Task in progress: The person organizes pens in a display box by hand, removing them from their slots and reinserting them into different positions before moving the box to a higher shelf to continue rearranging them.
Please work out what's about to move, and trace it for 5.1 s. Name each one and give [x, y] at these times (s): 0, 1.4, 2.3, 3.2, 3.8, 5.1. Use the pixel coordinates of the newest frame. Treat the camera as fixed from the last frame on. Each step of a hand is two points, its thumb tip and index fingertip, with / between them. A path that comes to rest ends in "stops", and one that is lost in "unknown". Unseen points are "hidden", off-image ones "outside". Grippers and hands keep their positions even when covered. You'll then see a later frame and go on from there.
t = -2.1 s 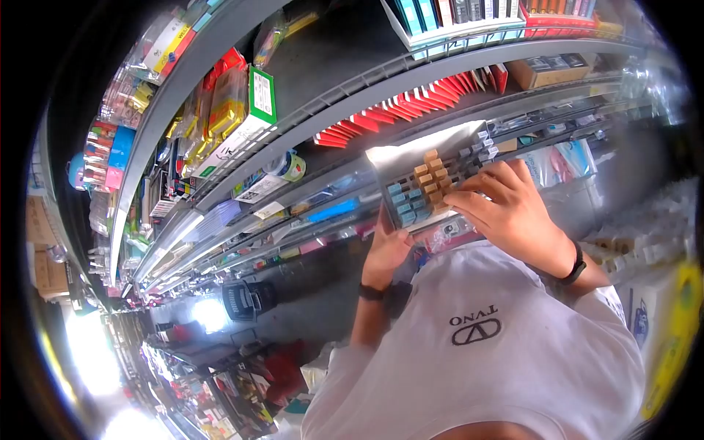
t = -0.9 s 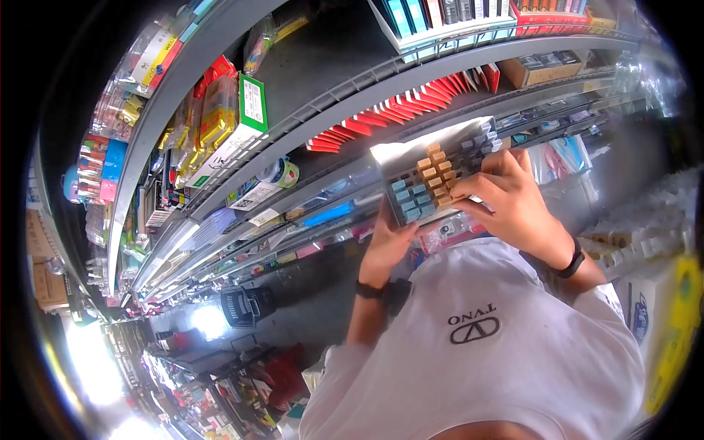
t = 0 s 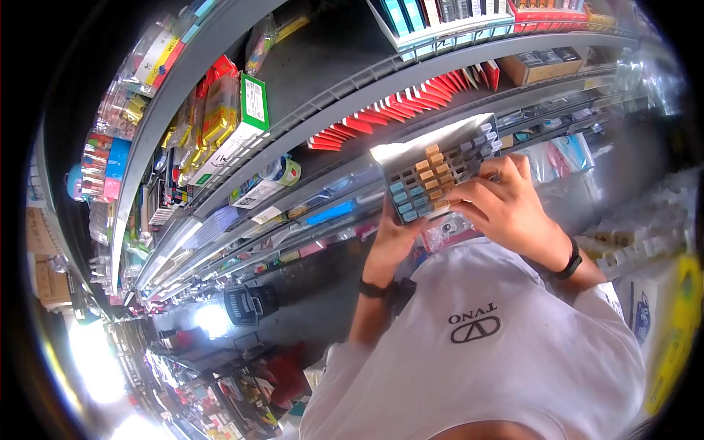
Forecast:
slotted pen display box: [435, 169] [440, 172] [432, 188] [437, 200] [439, 202] [442, 188]
clear pen with orange cap: [442, 202] [472, 187] [485, 185] [493, 207] [475, 210] [481, 185]
left hand: [430, 215]/[411, 177] [427, 216]/[413, 180] [409, 228]/[394, 195] [405, 243]/[385, 198] [417, 246]/[395, 195] [422, 228]/[404, 181]
right hand: [460, 204]/[456, 195] [490, 189]/[490, 172] [500, 189]/[509, 175] [513, 214]/[523, 207] [487, 219]/[487, 210] [486, 196]/[489, 177]

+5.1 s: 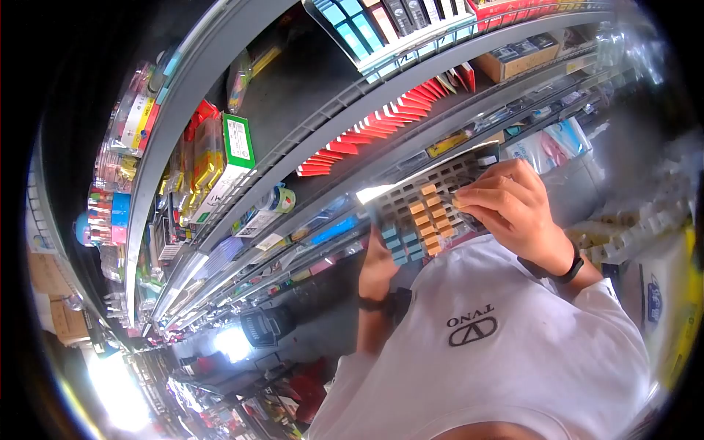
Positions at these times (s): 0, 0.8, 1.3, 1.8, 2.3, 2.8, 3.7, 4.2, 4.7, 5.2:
clear pen with orange cap: [456, 200] [474, 203] [455, 209] [447, 208] [444, 210] [442, 204] [431, 200] [431, 187] [440, 184] [437, 184]
left hand: [412, 243]/[393, 197] [379, 242]/[385, 212] [399, 245]/[382, 209] [402, 249]/[386, 210] [403, 247]/[388, 208] [403, 248]/[390, 208] [400, 247]/[390, 209] [390, 240]/[391, 205] [409, 242]/[389, 203] [408, 245]/[387, 205]
right hand: [464, 209]/[462, 192] [494, 211]/[503, 198] [473, 220]/[473, 210] [477, 229]/[462, 218] [474, 235]/[457, 227] [469, 219]/[451, 209] [458, 221]/[443, 203] [458, 222]/[450, 204] [440, 243]/[435, 235] [434, 242]/[428, 234]

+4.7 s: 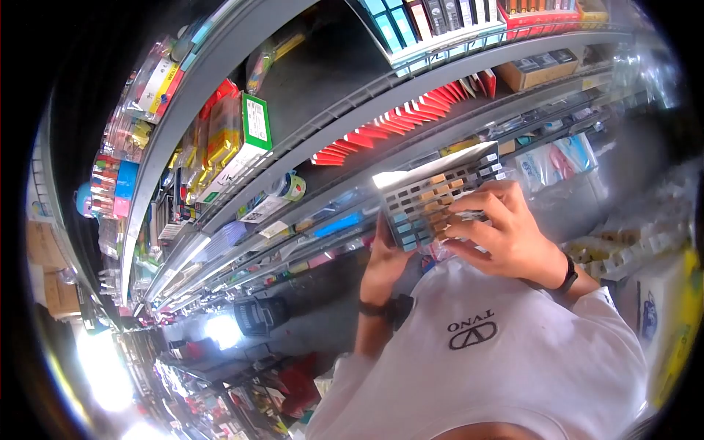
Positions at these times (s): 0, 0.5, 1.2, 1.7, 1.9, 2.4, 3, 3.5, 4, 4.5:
slotted pen display box: [437, 195] [433, 194] [421, 194] [426, 201] [427, 201] [426, 201] [424, 204] [427, 205] [430, 206] [422, 212]
clear pen with orange cap: [455, 184] [453, 183] [433, 184] [445, 192] [446, 194] [445, 192] [442, 195] [446, 196] [448, 196] [443, 203]
clear pen with orange cap: [441, 233] [437, 233] [479, 203] [453, 208] [451, 206] [449, 207] [444, 210] [447, 209] [447, 210] [443, 218]
left hand: [421, 239]/[403, 199] [420, 241]/[401, 200] [406, 243]/[390, 205] [397, 241]/[391, 209] [395, 246]/[389, 209] [398, 244]/[385, 208] [396, 247]/[384, 212] [403, 247]/[380, 209] [405, 242]/[379, 205] [387, 254]/[379, 225]
right hand: [456, 240]/[454, 231] [449, 238]/[447, 229] [499, 215]/[515, 197] [468, 213]/[473, 204] [467, 212]/[469, 203] [464, 216]/[466, 208] [463, 221]/[460, 212] [463, 217]/[462, 206] [465, 218]/[462, 211] [467, 233]/[455, 223]

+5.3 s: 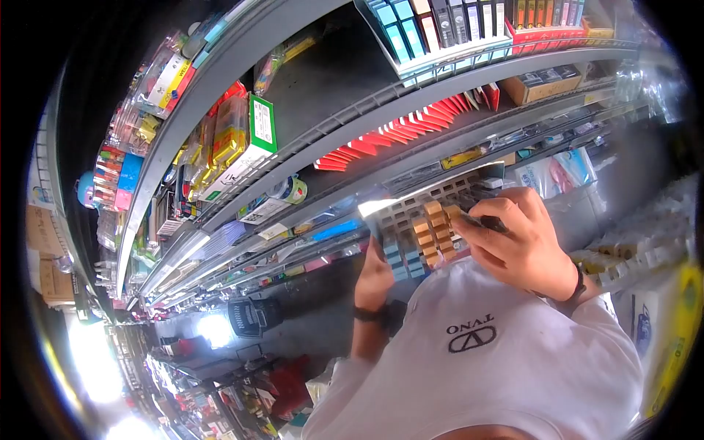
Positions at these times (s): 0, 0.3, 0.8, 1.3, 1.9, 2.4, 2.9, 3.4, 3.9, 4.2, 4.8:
slotted pen display box: [431, 214] [435, 199] [425, 202] [426, 207] [416, 212] [415, 225] [415, 220] [423, 225] [424, 222] [424, 221] [424, 213]
clear pen with orange cap: [452, 210] [452, 190] [443, 192] [437, 198] [430, 204] [435, 218] [434, 211] [443, 217] [444, 213] [446, 213] [445, 206]
clear pen with orange cap: [456, 220] [453, 203] [448, 204] [442, 209] [436, 214] [441, 229] [438, 224] [448, 227] [449, 224] [450, 225] [450, 217]
clear pen with orange cap: hidden [434, 232] [421, 234] [420, 240] [438, 236] [428, 247] [428, 251] [439, 249] [453, 244] [449, 240] [446, 237]
left hand: [402, 250]/[387, 217] [403, 240]/[403, 207] [406, 249]/[394, 209] [410, 255]/[394, 211] [368, 248]/[383, 224] [388, 265]/[375, 228] [361, 260]/[377, 232] [400, 267]/[377, 221] [365, 260]/[379, 230] [391, 258]/[376, 218] [397, 254]/[376, 211]
right hand: [480, 242]/[462, 223] [468, 229]/[459, 209] [439, 239]/[435, 226] [429, 245]/[425, 234] [460, 242]/[470, 229] [442, 255]/[439, 244] [444, 269]/[442, 258] [450, 254]/[449, 244] [458, 249]/[464, 247] [456, 245]/[457, 243] [462, 247]/[446, 233]

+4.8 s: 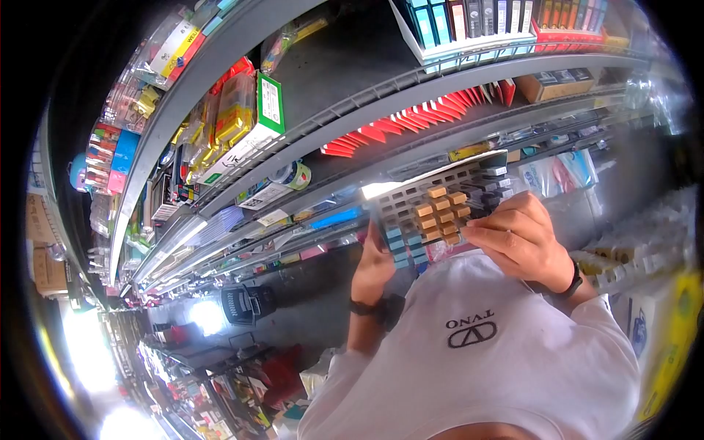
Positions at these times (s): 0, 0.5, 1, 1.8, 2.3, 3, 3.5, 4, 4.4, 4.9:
slotted pen display box: [436, 205] [435, 202] [432, 198] [439, 191] [452, 176] [465, 177] [443, 175] [439, 185] [432, 199] [451, 203]
clear pen with orange cap: [458, 198] [456, 196] [454, 192] [462, 188] [472, 170] [486, 167] [454, 166] [450, 179] [446, 195] [472, 197]
clear pen with orange cap: [462, 210] [462, 208] [458, 205] [466, 201] hidden hidden [458, 176] [455, 190] [451, 207] [476, 211]
clear pen with orange cap: [465, 230] [465, 223] [466, 218] [486, 208] [495, 187] [473, 185] [462, 184] [459, 200] [455, 217] [479, 221]
clear pen with orange cap: hidden hidden hidden [456, 230] [466, 208] [488, 202] [525, 193] [499, 223] [490, 230] [496, 235]
left hand: [407, 246]/[385, 200] [397, 239]/[387, 201] [380, 231]/[389, 211] [388, 235]/[395, 209] [431, 217]/[418, 183] [448, 222]/[426, 182] [424, 223]/[410, 191] [411, 236]/[405, 200] [393, 246]/[382, 222] [400, 239]/[409, 217]
right hand: [479, 241]/[468, 226] [482, 236]/[471, 223] [486, 239]/[476, 227] [503, 226]/[494, 211] [503, 213]/[505, 183] [492, 211]/[497, 197] [539, 203]/[556, 190] [516, 244]/[524, 235] [507, 247]/[505, 237] [505, 243]/[508, 231]

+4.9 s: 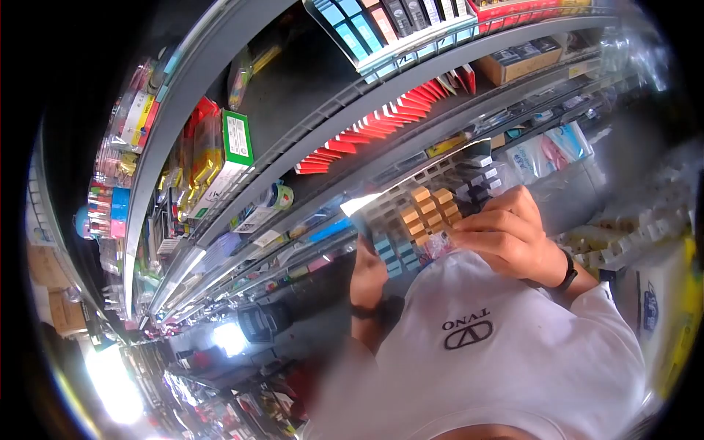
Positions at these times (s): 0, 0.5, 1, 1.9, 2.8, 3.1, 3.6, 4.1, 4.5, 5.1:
slotted pen display box: [421, 203] [411, 195] [409, 193] [422, 204] [428, 221] [426, 222] [429, 220] [427, 217] [424, 215] [421, 208]
clear pen with orange cap: [442, 195] [428, 185] [428, 183] [441, 192] hidden hidden hidden hidden hidden hidden
clear pen with orange cap: [449, 208] [435, 197] [434, 195] [447, 203] hidden hidden hidden hidden hidden hidden
clear pen with orange cap: [453, 218] [441, 206] [440, 204] hidden hidden hidden hidden hidden hidden hidden
clear pen with orange cap: [452, 235] [444, 229] [441, 216] [455, 219] hidden hidden hidden hidden hidden hidden
left hand: [375, 246]/[382, 223] [386, 240]/[378, 212] [387, 240]/[368, 205] [401, 245]/[371, 206] [408, 257]/[384, 198] [410, 259]/[387, 199] [407, 258]/[389, 204] [406, 252]/[387, 201] [413, 247]/[388, 201] [410, 242]/[387, 197]
right hand: [467, 241]/[460, 231] [461, 240]/[459, 233] [463, 229]/[447, 217] [463, 219]/[447, 209] [463, 221]/[443, 200] [457, 222]/[440, 198] [454, 221]/[443, 203] [447, 206]/[437, 195] [441, 202]/[434, 192] [441, 192]/[433, 179]

